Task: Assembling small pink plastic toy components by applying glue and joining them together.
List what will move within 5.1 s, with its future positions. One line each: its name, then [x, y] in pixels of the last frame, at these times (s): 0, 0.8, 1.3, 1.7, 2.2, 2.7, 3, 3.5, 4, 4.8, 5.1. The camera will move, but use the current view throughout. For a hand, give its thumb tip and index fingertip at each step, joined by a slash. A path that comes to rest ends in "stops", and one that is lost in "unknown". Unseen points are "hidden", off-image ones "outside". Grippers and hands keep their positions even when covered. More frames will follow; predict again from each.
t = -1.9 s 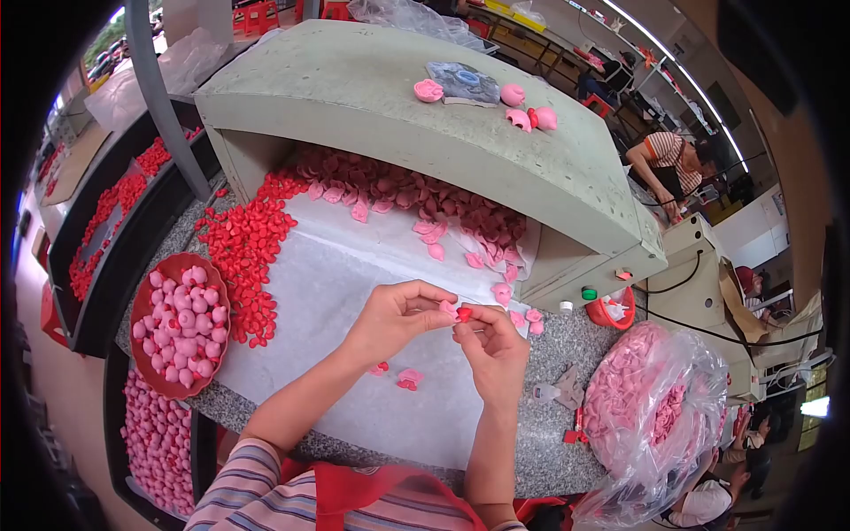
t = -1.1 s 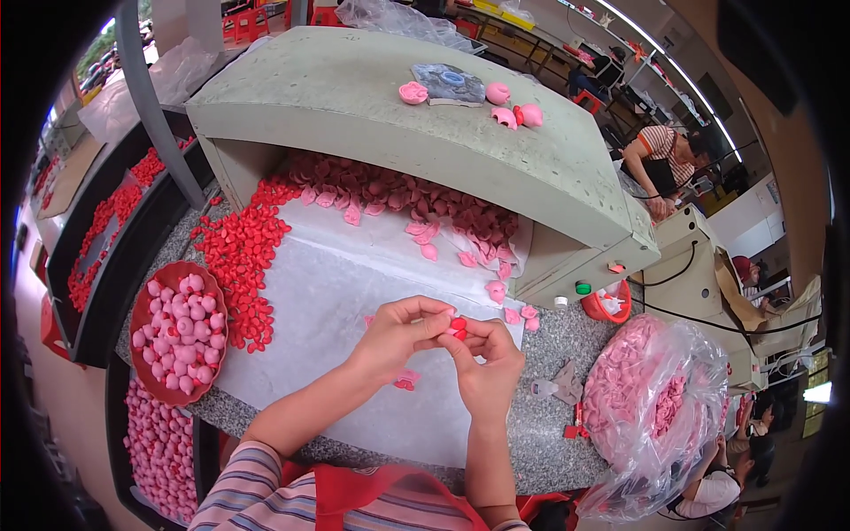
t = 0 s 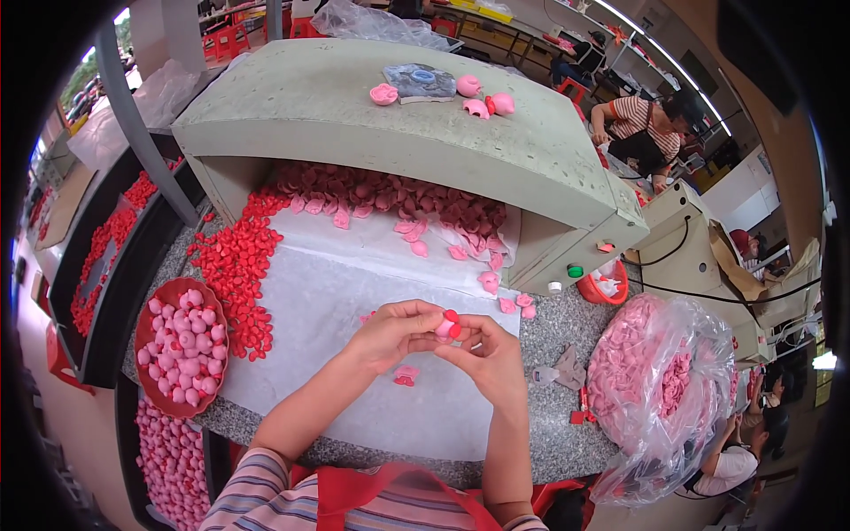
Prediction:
pink plastic shell: [445, 328] [380, 316] [382, 321] [385, 325] stops
small red plastic piece: [452, 317] [394, 315] [391, 322] [389, 328] [386, 336] stops
pink plastic shell: hidden hidden hidden hidden hidden [375, 307] [386, 324] [384, 329] [385, 332] [367, 332] [356, 324]
small red plastic piece: hidden hidden hidden [308, 227] [395, 323] [407, 313] [404, 313] [399, 322] [400, 334] [376, 333] [353, 318]
left hand: [434, 314]/[443, 315] [364, 317]/[364, 314] [356, 312]/[354, 302] [355, 325]/[354, 315] [378, 222]/[377, 217] [373, 322]/[377, 292] [373, 336]/[381, 308] [369, 335]/[382, 308] [381, 338]/[387, 313] [362, 335]/[364, 326] [345, 334]/[344, 327]
right hand: [438, 345]/[456, 330] [368, 331]/[381, 312] [284, 252]/[284, 223] [307, 225]/[310, 213] [394, 329]/[392, 318] [405, 324]/[404, 301] [398, 330]/[400, 307] [394, 336]/[393, 314] [385, 354]/[389, 329] [373, 340]/[367, 318] [295, 274]/[288, 254]

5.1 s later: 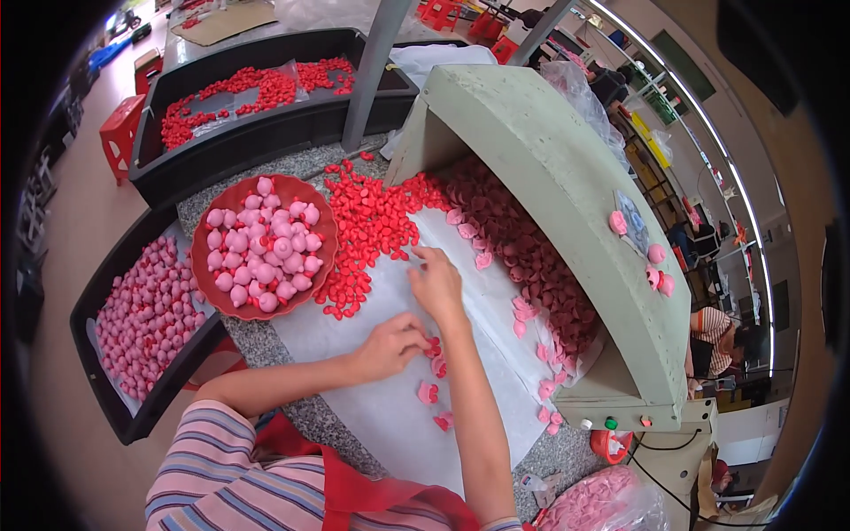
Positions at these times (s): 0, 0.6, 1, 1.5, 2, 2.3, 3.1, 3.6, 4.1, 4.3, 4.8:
pink plastic shell: hidden hidden [486, 338] [486, 355] [497, 375] [495, 397] [485, 402] [464, 379] [431, 345] hidden hidden
small red plastic piece: hidden [506, 324] [496, 342] [495, 360] [506, 383] [502, 402] [488, 408] [468, 384] [436, 343] hidden hidden
small red plastic piece: hidden hidden hidden hidden hidden hidden hidden hidden hidden [409, 262] [516, 372]
left hand: [418, 350]/[424, 345] [473, 256]/[476, 253] [481, 332]/[491, 327] [474, 361]/[486, 344] [494, 386]/[500, 367] [490, 398]/[495, 386] [474, 395]/[482, 388] [455, 371]/[457, 367] [420, 352]/[424, 341] [423, 341]/[431, 332] [505, 283]/[504, 282]
right hand: [411, 270]/[417, 249] [511, 324]/[508, 312] [491, 348]/[497, 336] [487, 368]/[498, 352] [489, 395]/[506, 377] [476, 398]/[494, 387] [466, 401]/[488, 399] [456, 378]/[470, 378] [403, 263]/[413, 243] [403, 274]/[408, 261] [514, 372]/[520, 360]

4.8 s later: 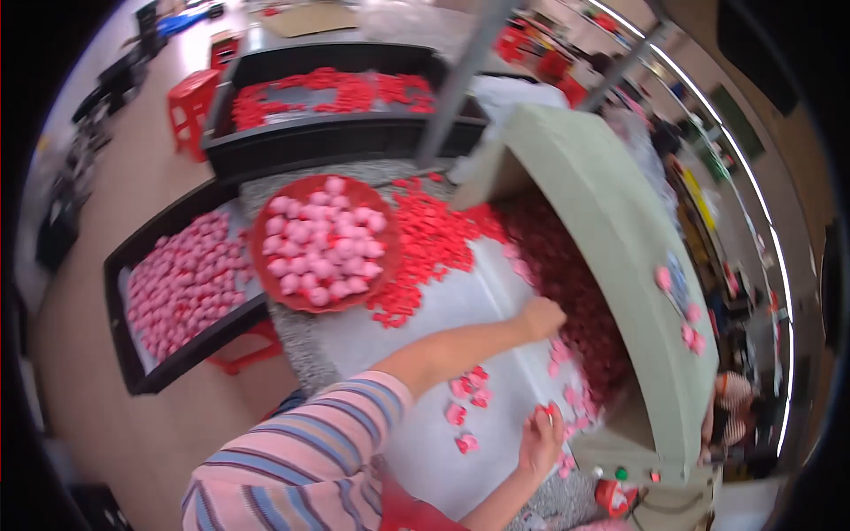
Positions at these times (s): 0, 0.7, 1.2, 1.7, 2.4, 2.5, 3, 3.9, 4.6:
pink plastic shell: hidden [519, 400] [486, 410] [478, 409] [492, 430] [493, 431] [484, 425] [467, 384] hidden
small red plastic piece: [545, 413] [530, 409] [494, 425] [484, 422] [492, 443] [494, 443] [489, 436] [475, 396] hidden
left hand: [550, 325]/[548, 324] [505, 390]/[520, 385] [477, 407]/[497, 397] [476, 413]/[482, 403] [489, 433]/[491, 426] [488, 434]/[492, 427] [479, 431]/[485, 420] [466, 385]/[468, 379] [451, 353]/[466, 350]
right hand: [543, 413]/[551, 402] [520, 413]/[528, 400] [486, 432]/[503, 417] [467, 430]/[486, 419] [463, 435]/[487, 437] [465, 437]/[488, 438] [476, 426]/[491, 428] [466, 389]/[481, 392] [457, 271]/[466, 263]

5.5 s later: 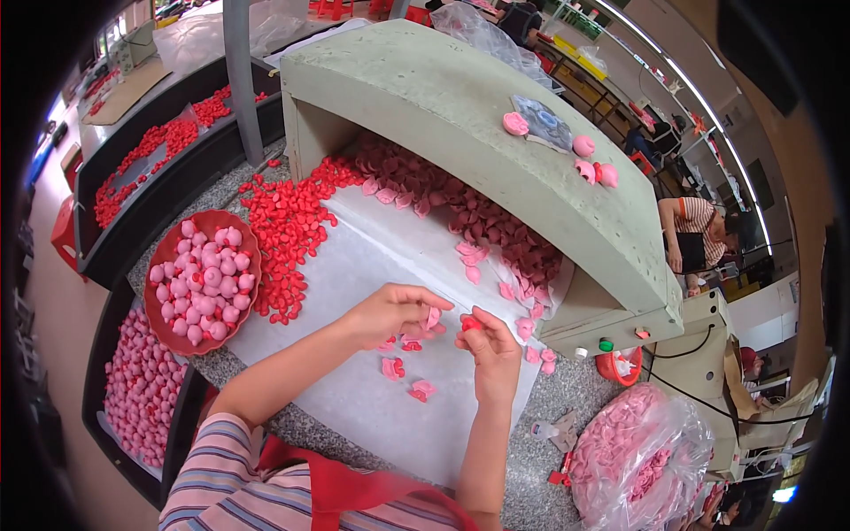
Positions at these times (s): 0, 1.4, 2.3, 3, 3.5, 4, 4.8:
pink plastic shell: [433, 317] [430, 356] [418, 324] [426, 318] stops
small red plastic piece: [470, 324] [442, 364] [426, 331] [421, 323] stops
left hand: [432, 308]/[447, 300] [428, 366]/[430, 351] [417, 327]/[417, 321] [340, 225]/[341, 213] [355, 216]/[356, 210] [320, 245]/[312, 222] [457, 257]/[457, 248]
right hand: [468, 332]/[472, 313] [426, 373]/[440, 355] [417, 329]/[427, 324] [432, 328]/[433, 306] [454, 325]/[461, 314] [358, 295]/[369, 288] [453, 351]/[460, 346]

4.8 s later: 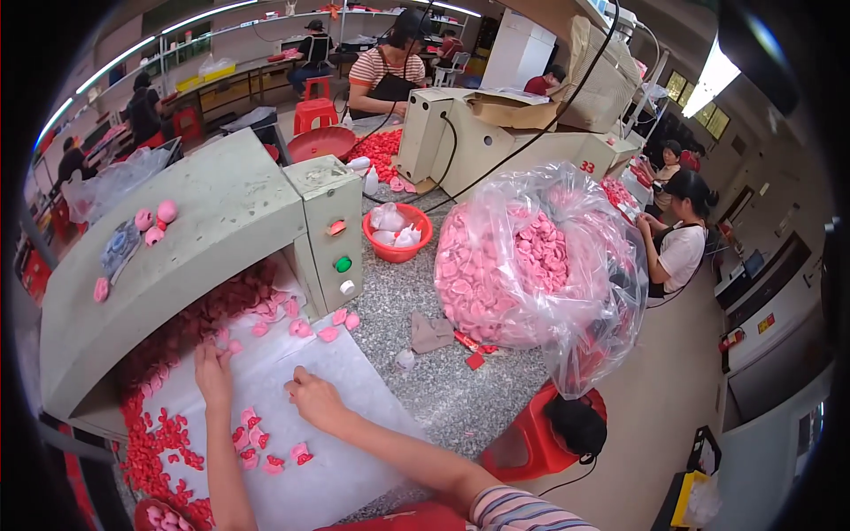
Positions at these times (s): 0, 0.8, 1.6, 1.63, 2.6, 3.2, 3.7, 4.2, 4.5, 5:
pink plastic shell: [222, 342] [269, 425] [270, 435] [270, 435] [245, 469] [220, 480] stops
small red plastic piece: hidden [276, 413] [282, 433] [280, 431] [251, 465] [219, 475] stops
pink plastic shell: hidden hidden hidden hidden hidden hidden [237, 343] [229, 354] [258, 436] [251, 448]
small red plastic piece: hidden hidden hidden hidden hidden [187, 414] [195, 414] [292, 393] [279, 419] [271, 429]
left hand: [222, 352]/[214, 348] [282, 431]/[266, 403] [283, 435]/[274, 423] [284, 436]/[275, 425] [263, 466]/[251, 460] [235, 471]/[222, 463] [228, 345]/[229, 335] [231, 367]/[224, 348] [247, 445]/[243, 423] [243, 455]/[240, 427]
right hand: [296, 398]/[294, 390] [293, 422]/[281, 402] [294, 445]/[292, 425] [294, 446]/[292, 425] [266, 459]/[260, 454] [193, 412]/[190, 406] [201, 417]/[199, 408] [288, 398]/[282, 387] [280, 426]/[270, 410] [279, 439]/[267, 424]

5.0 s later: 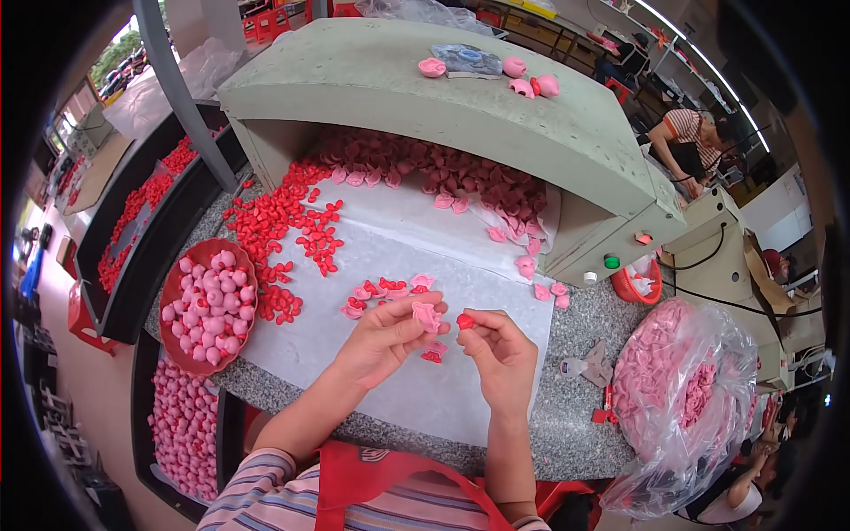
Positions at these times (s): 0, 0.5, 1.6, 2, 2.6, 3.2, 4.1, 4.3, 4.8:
pink plastic shell: [426, 316] [428, 332] [434, 337] [435, 324] [335, 313] [329, 312] [321, 311] stops
small red plastic piece: [466, 321] [442, 332] [449, 343] [443, 325] [344, 311] [336, 308] [324, 304] stops
pink plastic shell: hidden hidden hidden hidden hidden hidden [420, 307] [420, 324] [432, 319]
small red plastic piece: hidden hidden hidden hidden hidden [431, 239] [444, 307] [432, 319] [442, 323]
left hand: [416, 314]/[431, 291] [412, 307]/[436, 313] [436, 338]/[436, 327] [427, 322]/[429, 318] [345, 322]/[340, 315] [413, 215]/[409, 206] [412, 300]/[425, 287] [415, 308]/[427, 299] [426, 311]/[442, 310]
right hand: [462, 335]/[467, 315] [446, 340]/[451, 323] [430, 344]/[449, 335] [428, 334]/[446, 326] [361, 310]/[365, 292] [423, 243]/[427, 236] [452, 310]/[445, 295] [448, 315]/[439, 305] [438, 333]/[445, 318]

